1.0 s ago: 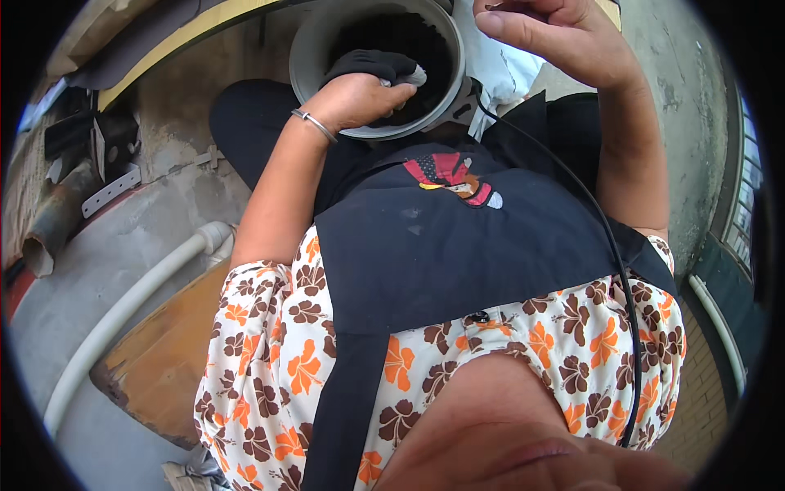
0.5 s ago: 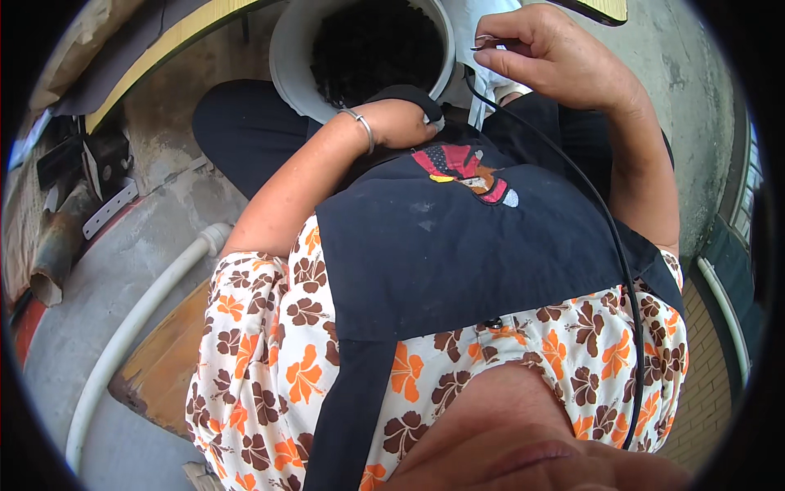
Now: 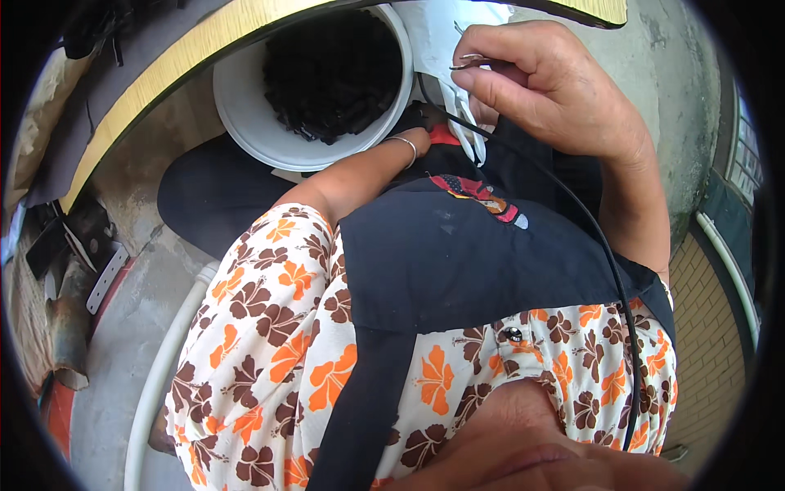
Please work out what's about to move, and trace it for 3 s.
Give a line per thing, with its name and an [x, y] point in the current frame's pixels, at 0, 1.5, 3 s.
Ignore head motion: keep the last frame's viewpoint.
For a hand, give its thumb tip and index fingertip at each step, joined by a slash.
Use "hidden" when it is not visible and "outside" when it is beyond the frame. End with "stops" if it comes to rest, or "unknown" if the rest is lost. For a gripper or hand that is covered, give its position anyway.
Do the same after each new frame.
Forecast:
small thin metal trimming tool: [481, 64] [480, 98] hidden
left hand: [421, 149]/[420, 148] [450, 133]/[449, 127] [397, 134]/[414, 116]
right hand: [458, 75]/[468, 80] [485, 106]/[480, 91] outside

